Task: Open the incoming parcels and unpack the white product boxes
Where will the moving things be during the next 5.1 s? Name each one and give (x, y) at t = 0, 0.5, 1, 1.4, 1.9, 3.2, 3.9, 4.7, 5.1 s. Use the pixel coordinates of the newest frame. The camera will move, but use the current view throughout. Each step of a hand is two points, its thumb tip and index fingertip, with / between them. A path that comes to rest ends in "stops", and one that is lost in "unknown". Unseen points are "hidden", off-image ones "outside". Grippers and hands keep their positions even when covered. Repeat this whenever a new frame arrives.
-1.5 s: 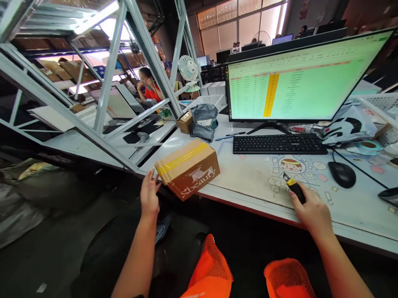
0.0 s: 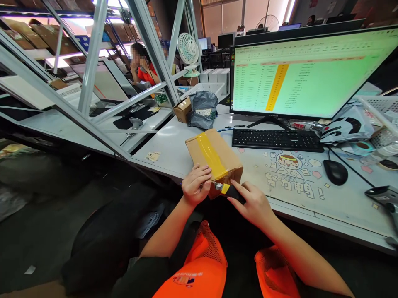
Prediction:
cardboard parcel with yellow tape: (215, 161) (213, 162) (219, 166) (247, 173) (243, 172) (249, 174) (249, 180) (253, 175) (250, 181)
yellow and black utility knife: (229, 191) (257, 177) (312, 194) (248, 181) (257, 172) (363, 180) (319, 182) stops
left hand: (209, 181)/(212, 179) (211, 183)/(213, 180) (199, 164)/(194, 149) (234, 197)/(229, 181) (232, 196)/(228, 181) (230, 197)/(227, 182) (292, 156)/(285, 163) (284, 155)/(277, 147) (264, 135)/(254, 138)
right hand: (231, 197)/(231, 181) (254, 181)/(256, 168) (311, 201)/(311, 190) (262, 191)/(255, 176) (265, 178)/(265, 175) (356, 179)/(365, 188) (283, 173)/(278, 167) (292, 177)/(284, 174) (307, 201)/(297, 201)

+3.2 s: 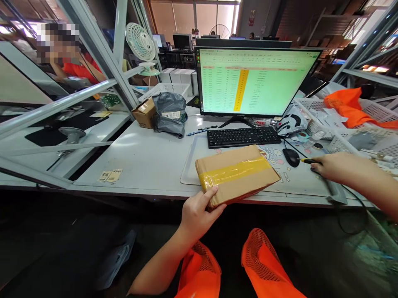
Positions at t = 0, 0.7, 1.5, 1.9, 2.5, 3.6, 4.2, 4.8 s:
cardboard parcel with yellow tape: (236, 175) (235, 180) (239, 175) (236, 181) (240, 173) (196, 159) (197, 155) (192, 165)
yellow and black utility knife: (312, 161) (292, 170) stops
white product box: hidden hidden (229, 170) (229, 170) (229, 170) (202, 157) (211, 150) (249, 166)
left hand: (222, 203)/(215, 188) (266, 151)/(260, 157) (261, 151)/(254, 145) (239, 135)/(231, 139) (232, 194)/(217, 184) (195, 158)/(196, 144) (196, 154)/(194, 138) (162, 167)/(169, 152)
right hand: (308, 161)/(314, 166) (263, 167)/(256, 162) (271, 169)/(263, 168) (287, 188)/(279, 190) (250, 173)/(248, 173) (208, 167)/(198, 156) (208, 159)/(208, 149) (253, 150)/(254, 141)

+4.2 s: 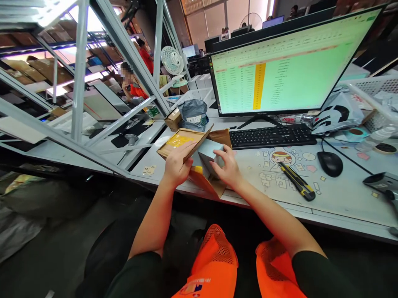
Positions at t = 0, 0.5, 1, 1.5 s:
cardboard parcel with yellow tape: (198, 159) (197, 167) (198, 157) (183, 152)
white product box: (210, 155) (256, 172) stops
white product box: hidden (189, 175) (198, 165) (223, 155)
left hand: (194, 159)/(198, 143) (168, 168)/(180, 155) (182, 165)/(190, 149) (162, 149)/(172, 145)
right hand: (213, 162)/(213, 152) (264, 154)/(268, 143) (190, 176)/(191, 155) (232, 163)/(242, 144)

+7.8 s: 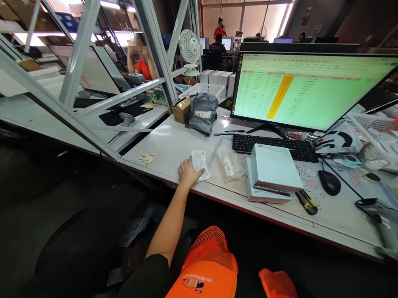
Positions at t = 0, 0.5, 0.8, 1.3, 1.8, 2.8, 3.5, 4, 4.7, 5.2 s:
white sachet: (199, 161) (203, 157) (213, 142) (269, 156) (206, 165) stops
grey barcode scanner: (379, 217) (386, 217) (370, 215) (331, 209) (354, 212) (393, 217) stops
left hand: (203, 169)/(190, 156) (206, 158)/(198, 149) (217, 150)/(207, 137) (262, 165)/(259, 138) (203, 169)/(196, 159) (202, 169)/(195, 165) stops

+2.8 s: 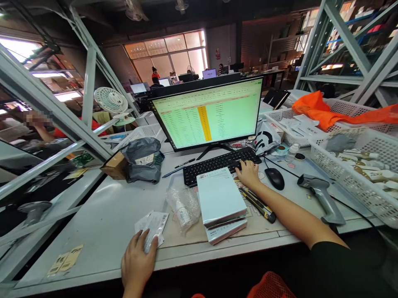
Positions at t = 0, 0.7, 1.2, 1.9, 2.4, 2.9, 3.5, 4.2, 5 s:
small bottle in bubble wrap: (183, 207) (183, 207) (183, 207) (183, 207) (183, 207) (183, 207) (183, 205) (289, 189) outside
left hand: (152, 235)/(147, 230) (153, 234)/(147, 230) (152, 235)/(147, 230) (150, 236)/(147, 231) (151, 237)/(147, 231) (151, 238)/(147, 232) (179, 218)/(169, 209) unknown
right hand: (237, 167)/(241, 162) (240, 165)/(245, 157) (227, 161)/(229, 157) (225, 162)/(228, 159) (236, 173)/(238, 166) (236, 174)/(237, 165) (241, 166)/(240, 158) (284, 261)/(273, 215) outside

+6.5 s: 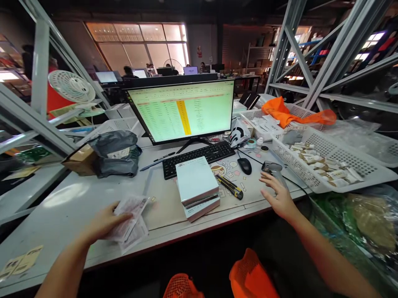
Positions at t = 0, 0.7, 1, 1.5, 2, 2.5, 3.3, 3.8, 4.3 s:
white product box: (201, 208) (201, 208) (201, 208) (185, 216) (164, 224) (142, 216) (124, 222) stops
white product box: (197, 180) (197, 180) (197, 180) (179, 187) (140, 209) (118, 205) (104, 205) stops
white sachet: (131, 211) (241, 149) (266, 124) hidden hidden hidden hidden hidden hidden
white sachet: (132, 233) (240, 168) hidden hidden hidden hidden hidden hidden hidden
left hand: (134, 210)/(127, 208) (183, 177)/(179, 168) (181, 184)/(172, 175) (165, 199)/(165, 189) (173, 231)/(152, 227) (147, 223)/(134, 220) (187, 173)/(181, 164) (188, 175)/(180, 166) (187, 178)/(180, 168)
right hand: (262, 190)/(258, 181) (236, 158)/(239, 155) (264, 126)/(261, 130) (198, 190)/(190, 186) (228, 165)/(231, 158) (240, 166)/(241, 160) stops

